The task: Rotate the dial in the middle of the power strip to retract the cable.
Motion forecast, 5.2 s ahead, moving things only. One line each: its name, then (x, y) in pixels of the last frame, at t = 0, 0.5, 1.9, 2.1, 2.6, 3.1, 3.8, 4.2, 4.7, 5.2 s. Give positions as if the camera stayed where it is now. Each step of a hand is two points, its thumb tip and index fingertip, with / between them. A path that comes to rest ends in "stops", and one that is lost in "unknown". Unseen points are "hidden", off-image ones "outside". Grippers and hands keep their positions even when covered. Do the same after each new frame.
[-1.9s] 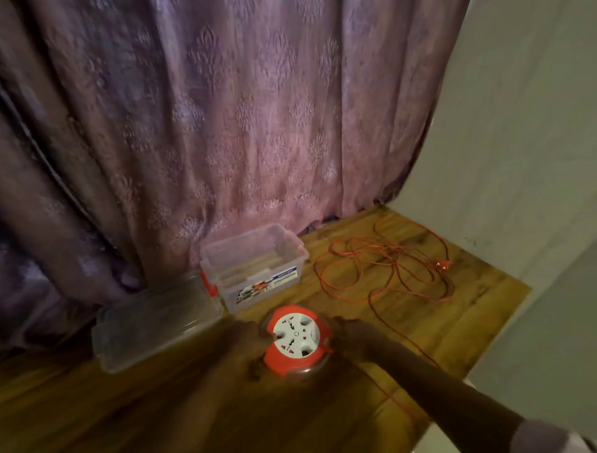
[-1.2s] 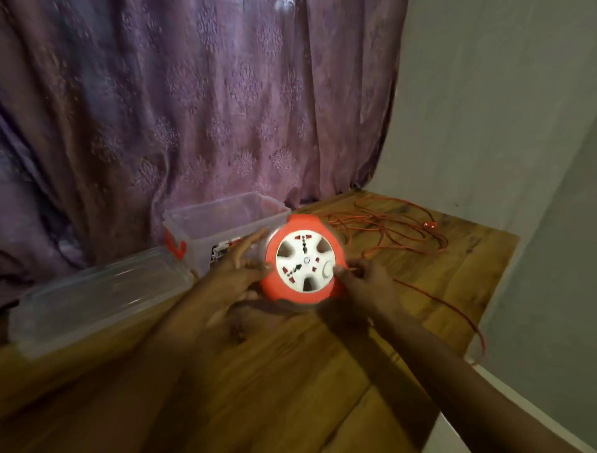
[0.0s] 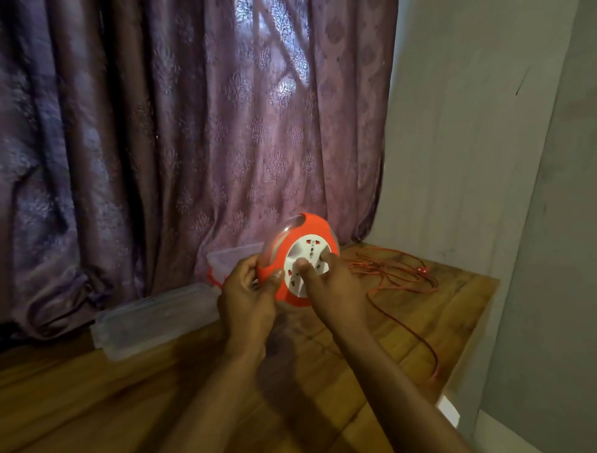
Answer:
round orange and white power strip reel: (301, 258) (313, 262) (304, 256) (306, 256) (306, 258) (299, 255) (282, 238) (264, 239) (273, 245) (286, 248)
left hand: (279, 271)/(273, 257) (298, 275)/(278, 251) (281, 268)/(277, 254) (284, 269)/(280, 255) (283, 270)/(277, 255) (273, 263)/(269, 248) (258, 243)/(253, 231) (243, 239)/(232, 225) (250, 247)/(245, 239) (267, 248)/(256, 231)
right hand: (302, 256)/(315, 251) (319, 250)/(323, 262) (297, 278)/(309, 238) (295, 271)/(309, 232) (321, 263)/(331, 248) (294, 280)/(295, 241) (285, 263)/(278, 227) (272, 265)/(256, 228) (271, 258)/(288, 231) (290, 249)/(303, 237)

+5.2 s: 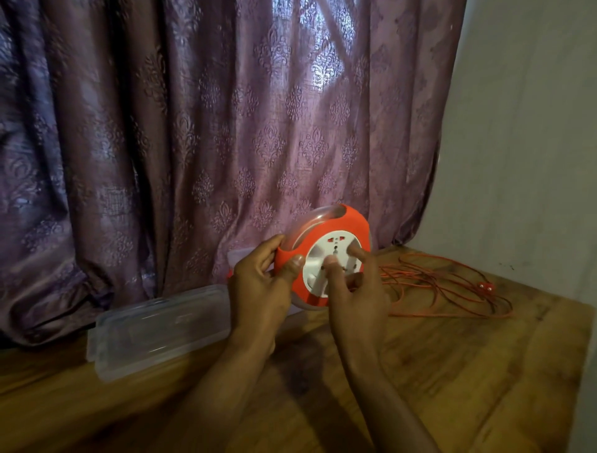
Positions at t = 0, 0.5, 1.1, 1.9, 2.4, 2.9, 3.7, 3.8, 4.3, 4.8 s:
round orange and white power strip reel: (326, 256) (314, 250) (330, 255) (317, 249) (319, 254) (320, 253) (319, 251) (321, 249) (327, 255) (335, 258)
left hand: (300, 254)/(288, 230) (288, 248)/(275, 226) (303, 253)/(292, 228) (291, 252)/(287, 230) (296, 254)/(286, 228) (301, 252)/(283, 227) (293, 254)/(288, 233) (293, 253)/(289, 234) (309, 257)/(292, 231) (317, 261)/(300, 228)
right hand: (332, 258)/(349, 242) (320, 288)/(310, 239) (323, 260)/(349, 239) (314, 274)/(330, 231) (314, 270)/(334, 233) (321, 268)/(326, 264) (321, 277)/(326, 230) (328, 279)/(323, 232) (318, 260)/(347, 241) (347, 259)/(338, 273)

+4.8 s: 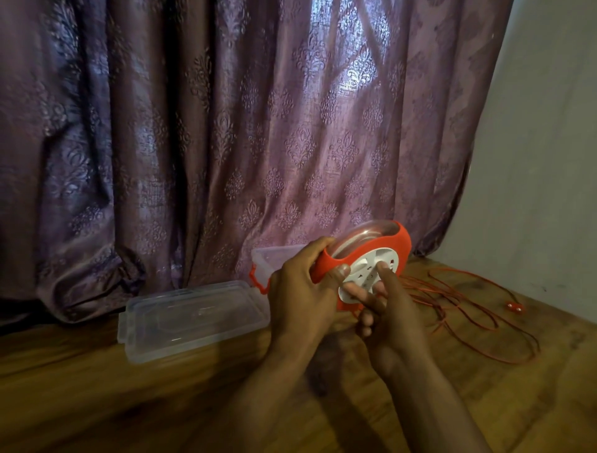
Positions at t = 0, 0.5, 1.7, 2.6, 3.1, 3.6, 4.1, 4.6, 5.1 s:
round orange and white power strip reel: (364, 263) (349, 256) (359, 264) (359, 263) (352, 256) (355, 260) (363, 265) (345, 251) (359, 260)
left hand: (347, 265)/(331, 231) (325, 257)/(308, 232) (340, 265)/(328, 238) (341, 261)/(328, 235) (330, 256)/(317, 227) (336, 257)/(321, 231) (344, 263)/(331, 231) (321, 250)/(313, 225) (337, 257)/(322, 232)
right hand: (375, 265)/(365, 279) (337, 278)/(364, 237) (374, 262)/(372, 273) (361, 261)/(379, 256) (357, 271)/(382, 253) (344, 272)/(374, 243) (368, 261)/(381, 264) (349, 290)/(341, 242) (346, 269)/(378, 244)

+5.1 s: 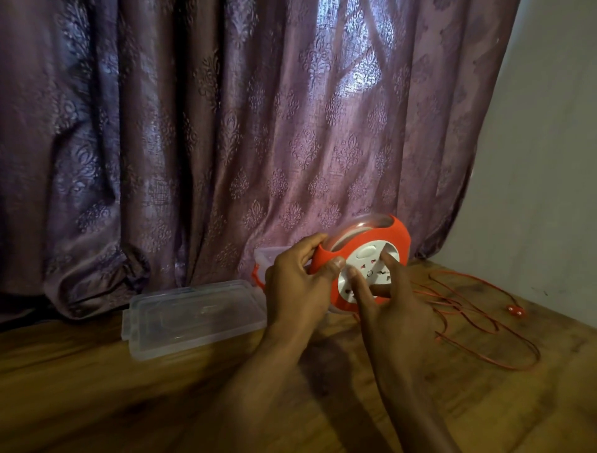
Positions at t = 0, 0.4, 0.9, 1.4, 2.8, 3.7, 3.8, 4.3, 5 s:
round orange and white power strip reel: (363, 262) (364, 263) (351, 251) (364, 264) (362, 267) (344, 266) (345, 264) (362, 268) (368, 269)
left hand: (342, 258)/(326, 233) (343, 256)/(328, 233) (330, 244)/(326, 215) (342, 255)/(327, 231) (333, 255)/(318, 232) (306, 230)/(305, 225) (308, 229)/(305, 223) (328, 243)/(320, 230) (334, 251)/(330, 236)
right hand: (350, 270)/(382, 246) (362, 267)/(387, 251) (364, 305)/(335, 245) (359, 267)/(387, 250) (354, 266)/(384, 250) (344, 306)/(325, 246) (336, 295)/(331, 243) (344, 268)/(380, 246) (350, 267)/(387, 242)

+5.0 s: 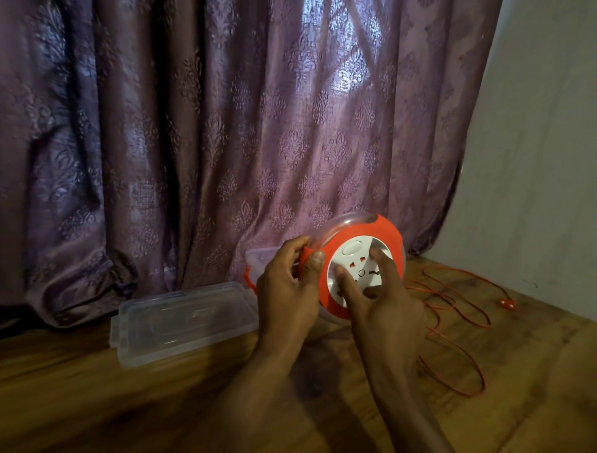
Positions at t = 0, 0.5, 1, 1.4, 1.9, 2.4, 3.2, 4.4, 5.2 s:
round orange and white power strip reel: (355, 267) (352, 267) (344, 267) (344, 267) (339, 253) (323, 258) (339, 264) (338, 272) (323, 270)
left hand: (321, 251)/(318, 236) (287, 239)/(308, 240) (305, 235)/(297, 262) (304, 233)/(294, 260) (296, 214)/(285, 245) (285, 218)/(276, 251) (304, 224)/(289, 251) (309, 230)/(291, 257) (293, 224)/(276, 255)
right hand: (337, 266)/(375, 240) (333, 269)/(368, 241) (321, 271)/(359, 238) (322, 272)/(358, 237) (341, 261)/(362, 225) (330, 293)/(306, 251) (317, 269)/(350, 233) (321, 273)/(353, 244) (328, 301)/(300, 257)

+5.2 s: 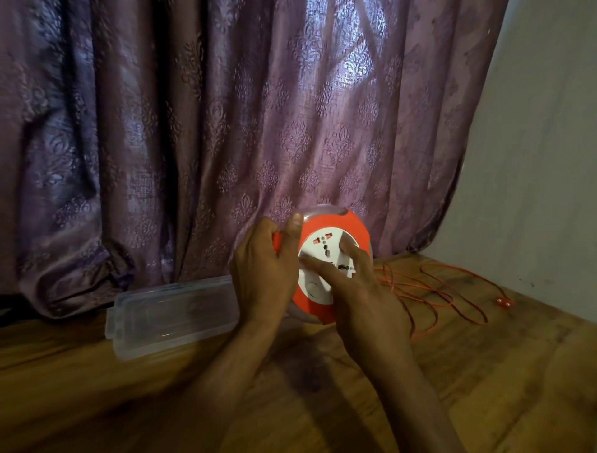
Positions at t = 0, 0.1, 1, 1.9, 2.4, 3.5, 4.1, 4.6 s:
round orange and white power strip reel: (326, 263) (327, 263) (324, 256) (338, 268) (322, 265) (328, 267) (337, 278) (319, 264)
left hand: (297, 216)/(278, 248) (300, 216)/(279, 247) (295, 207)/(279, 241) (314, 220)/(293, 248) (299, 213)/(277, 247) (305, 219)/(284, 251) (317, 227)/(294, 258) (295, 211)/(276, 247)
right hand: (330, 296)/(303, 250) (324, 287)/(316, 241) (322, 299)/(299, 252) (355, 258)/(363, 250) (329, 308)/(301, 253) (316, 275)/(338, 240) (332, 266)/(355, 263) (326, 311)/(301, 248)

